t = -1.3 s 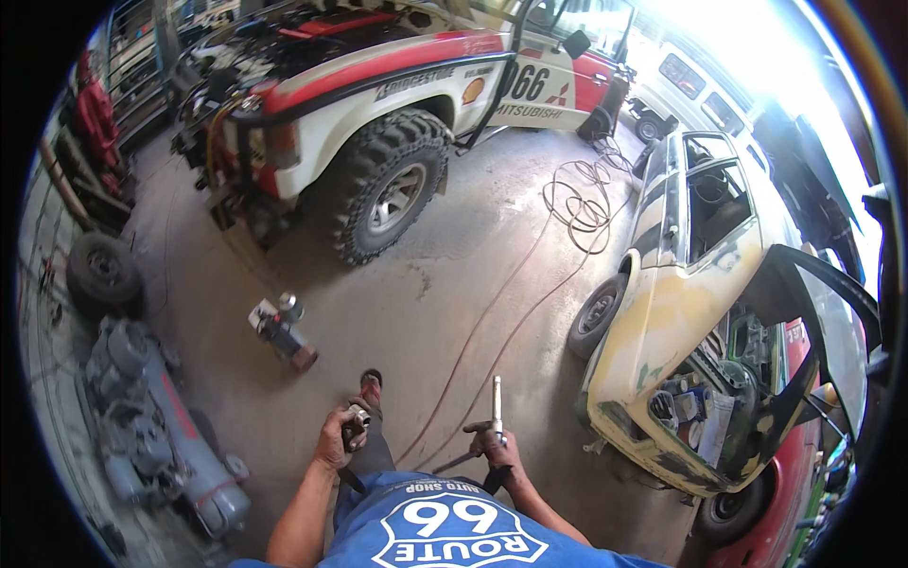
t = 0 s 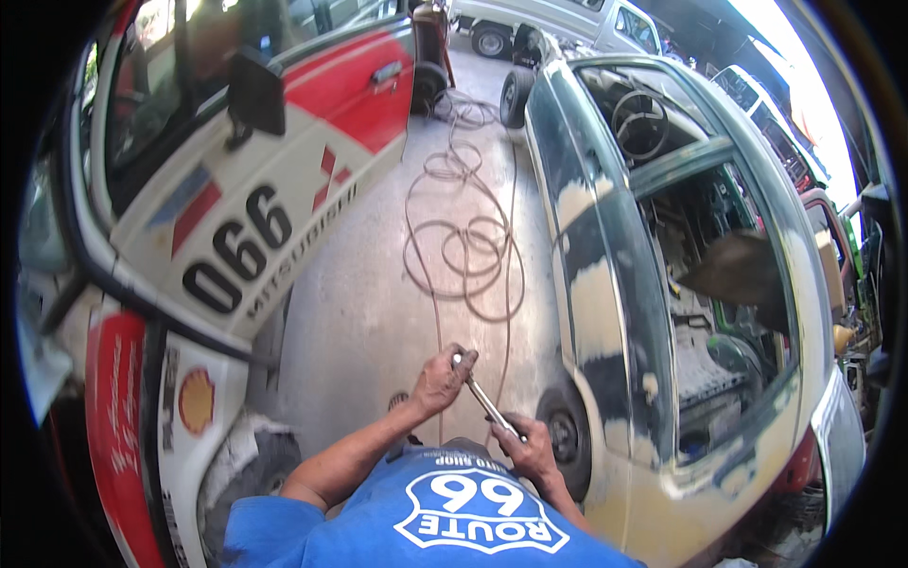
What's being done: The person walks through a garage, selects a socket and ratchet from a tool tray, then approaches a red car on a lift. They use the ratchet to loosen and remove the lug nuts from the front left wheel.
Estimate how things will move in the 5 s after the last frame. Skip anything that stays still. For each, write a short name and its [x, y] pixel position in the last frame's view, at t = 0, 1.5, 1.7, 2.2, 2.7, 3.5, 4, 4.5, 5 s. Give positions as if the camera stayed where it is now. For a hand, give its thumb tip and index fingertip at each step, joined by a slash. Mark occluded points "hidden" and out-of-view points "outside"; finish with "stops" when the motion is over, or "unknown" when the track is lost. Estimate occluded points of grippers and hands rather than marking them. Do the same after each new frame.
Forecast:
long steel breaker bar: [457, 364] [513, 51] [511, 45] [517, 30] [499, 16] outside outside outside outside
chrome socket with extension bar: [488, 406] [514, 29] [520, 25] [522, 12] outside outside outside outside outside
left hand: [477, 353]/[467, 361] [512, 49]/[511, 49] [512, 44]/[507, 47] [520, 30]/[518, 31] [503, 13]/[500, 16] outside/[469, 0] outside outside outside
right hand: [496, 428]/[496, 420] [517, 31]/[512, 35] [518, 23]/[515, 25] [523, 10]/[520, 13] outside outside outside outside outside

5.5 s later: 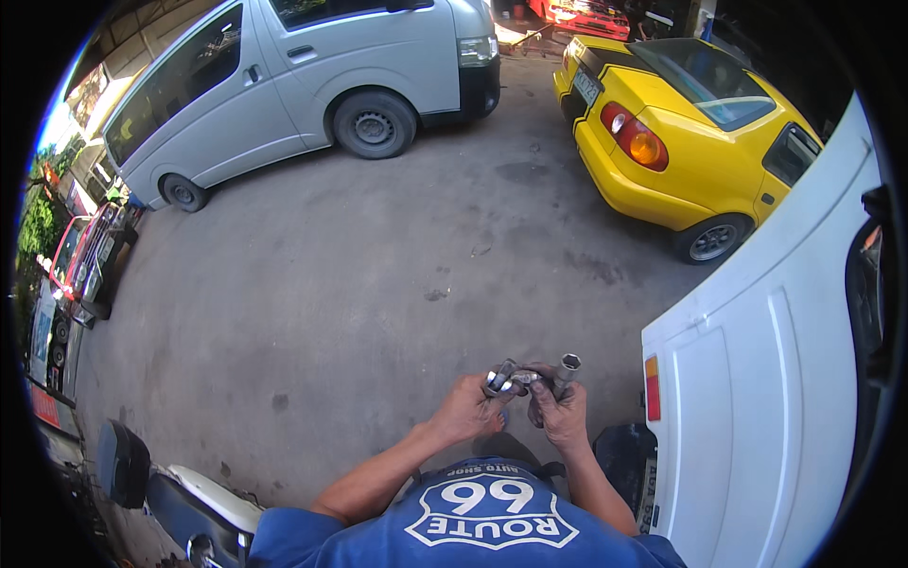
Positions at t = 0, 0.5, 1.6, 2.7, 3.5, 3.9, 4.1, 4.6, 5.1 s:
long steel breaker bar: [498, 383] [465, 135] [530, 35] [552, 14] [572, 6] [573, 6] [566, 5] [548, 7] [531, 3]
chrome socket with extension bar: [563, 376] [515, 148] [542, 39] [558, 16] [579, 10] [579, 9] [575, 7] [562, 2] outside
left hand: [516, 392]/[518, 384] [486, 128]/[490, 133] [536, 33]/[538, 36] [557, 13]/[558, 15] [575, 6]/[575, 7] [576, 5]/[576, 6] [569, 4]/[569, 6] [550, 5]/[550, 7] [532, 2]/[532, 4]
right hand: [533, 385]/[526, 371] [512, 156]/[516, 154] [541, 43]/[543, 42] [556, 17]/[558, 20] [580, 15]/[580, 15] [581, 12]/[583, 12] [577, 7]/[577, 8] [563, 2]/[563, 3] outside

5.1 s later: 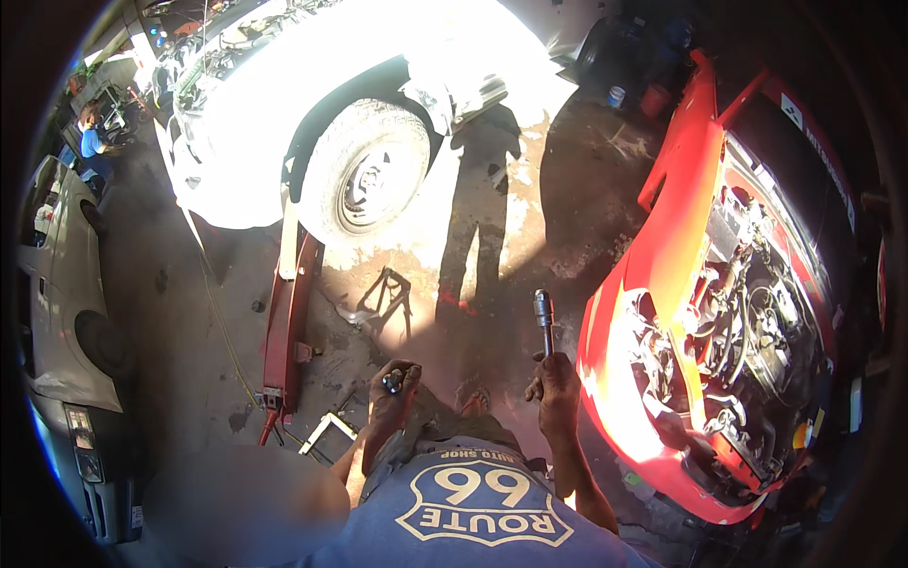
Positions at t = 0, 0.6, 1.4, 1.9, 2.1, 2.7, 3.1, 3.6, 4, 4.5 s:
long steel breaker bar: [393, 383] [405, 229] [414, 232] [401, 218] [395, 218] [412, 213] stops
chrome socket with extension bar: [546, 325] [465, 161] [405, 177] [393, 181] [388, 180] stops
left hand: [418, 369]/[419, 370] [413, 214]/[415, 219] [418, 224]/[414, 222] [402, 210]/[401, 213] [396, 209]/[399, 214] [413, 208]/[412, 209] stops
right hand: [546, 357]/[536, 359] [471, 169]/[469, 177] [409, 181]/[413, 184] [396, 186]/[397, 188] [392, 186]/[394, 190] [388, 176]/[386, 182] stops

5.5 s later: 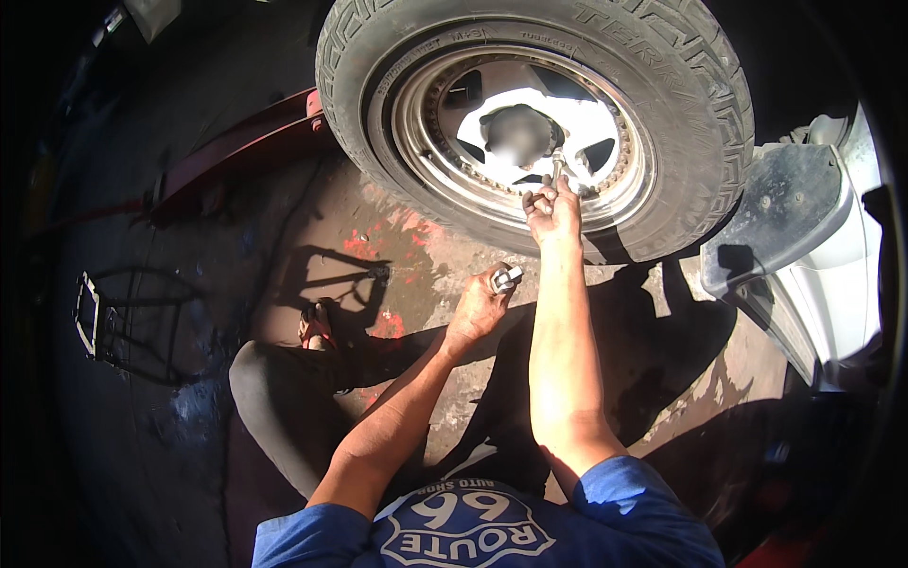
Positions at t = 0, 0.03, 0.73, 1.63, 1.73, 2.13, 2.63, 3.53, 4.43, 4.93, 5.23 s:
long steel breaker bar: [504, 280] [504, 279] [496, 270] [500, 268] [502, 268] [500, 267] [493, 264] [493, 264] [474, 261] [468, 274] [489, 280]
chrome socket with extension bar: [556, 173] [557, 173] [558, 169] [556, 164] [557, 164] [556, 164] [557, 163] [555, 168] [546, 167] [548, 175] [524, 245]
left hand: [510, 283]/[509, 280] [509, 283]/[508, 279] [505, 274]/[505, 271] [506, 271]/[508, 268] [507, 273]/[509, 270] [504, 275]/[506, 272] [497, 272]/[501, 268] [497, 273]/[501, 270] [494, 266]/[492, 278] [490, 260]/[490, 266] [504, 281]/[506, 276]
right hand: [565, 176]/[548, 177] [565, 176]/[550, 176] [553, 170]/[544, 183] [557, 170]/[544, 180] [560, 170]/[565, 185] [558, 168]/[551, 182] [555, 162]/[550, 176] [554, 162]/[546, 173] [554, 163]/[531, 166] [554, 178]/[533, 186] [510, 274]/[509, 266]

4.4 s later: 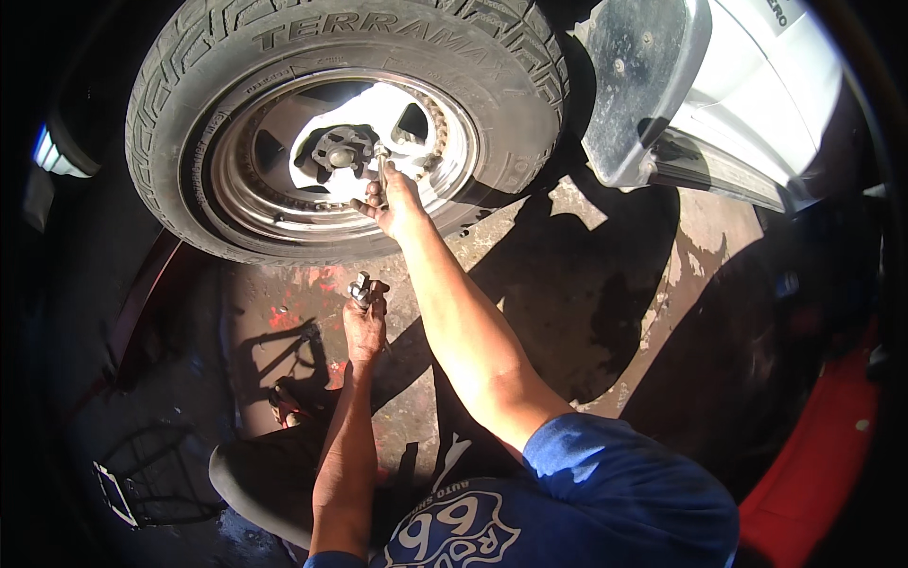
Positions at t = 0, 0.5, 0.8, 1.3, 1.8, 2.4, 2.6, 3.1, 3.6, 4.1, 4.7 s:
long steel breaker bar: [362, 291] [362, 305] [382, 301] [371, 338] [352, 358] [379, 346] [379, 341] [351, 331] [336, 328] [322, 346] [315, 340]
chrome socket with extension bar: [383, 169] [382, 177] [398, 252] [395, 289] [364, 306] [388, 289] [387, 290] [359, 281] [329, 202] [308, 169] [307, 173]
metal lug nut: hidden hidden hidden [650, 152] [652, 159] [391, 246] [386, 251] [354, 245] [320, 177] hidden hidden
left hand: [380, 286]/[388, 296] [372, 284]/[381, 287] [394, 296]/[397, 288] [399, 323]/[398, 330] [376, 342]/[380, 335] [396, 338]/[397, 330] [395, 334]/[396, 332] [367, 322]/[371, 310] [340, 314]/[346, 300] [326, 321]/[337, 315] [334, 328]/[338, 320]
right hand: [388, 160]/[369, 176] [388, 176]/[376, 194] [398, 285]/[395, 277] [650, 152]/[662, 142] [676, 143]/[681, 148] [388, 247]/[384, 250] [385, 251]/[378, 256] [363, 312]/[358, 291] [329, 209]/[328, 217] [299, 172]/[300, 183] [303, 167]/[303, 175]

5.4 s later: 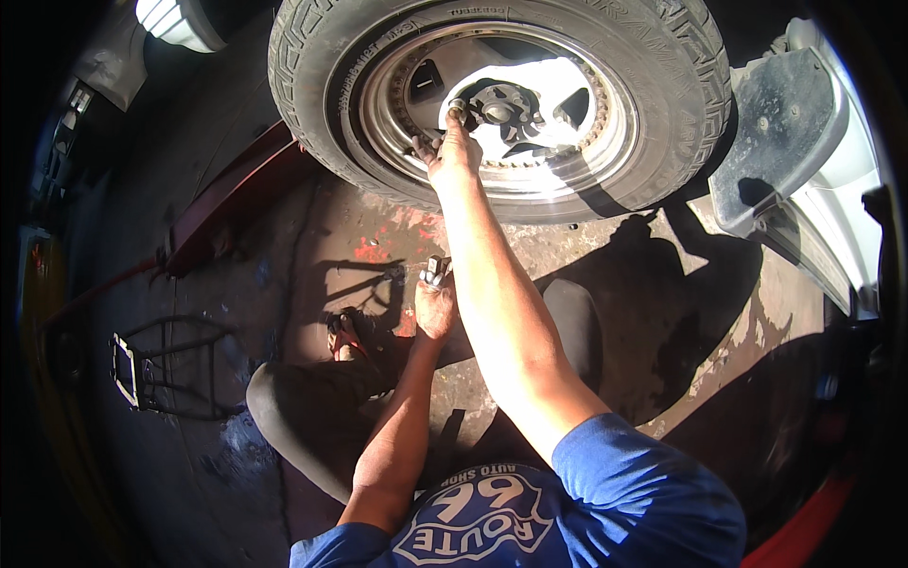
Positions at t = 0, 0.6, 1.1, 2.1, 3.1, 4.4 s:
long steel breaker bar: [433, 274] [428, 273] [418, 273] [407, 274] [407, 275] [348, 202]
left hand: [439, 275]/[438, 265] [452, 270]/[451, 268] [424, 271]/[432, 271] [431, 276]/[437, 265] [438, 277]/[440, 264] [325, 94]/[305, 109]
right hand: [454, 116]/[448, 126] [457, 119]/[446, 133] [442, 121]/[444, 126] stops

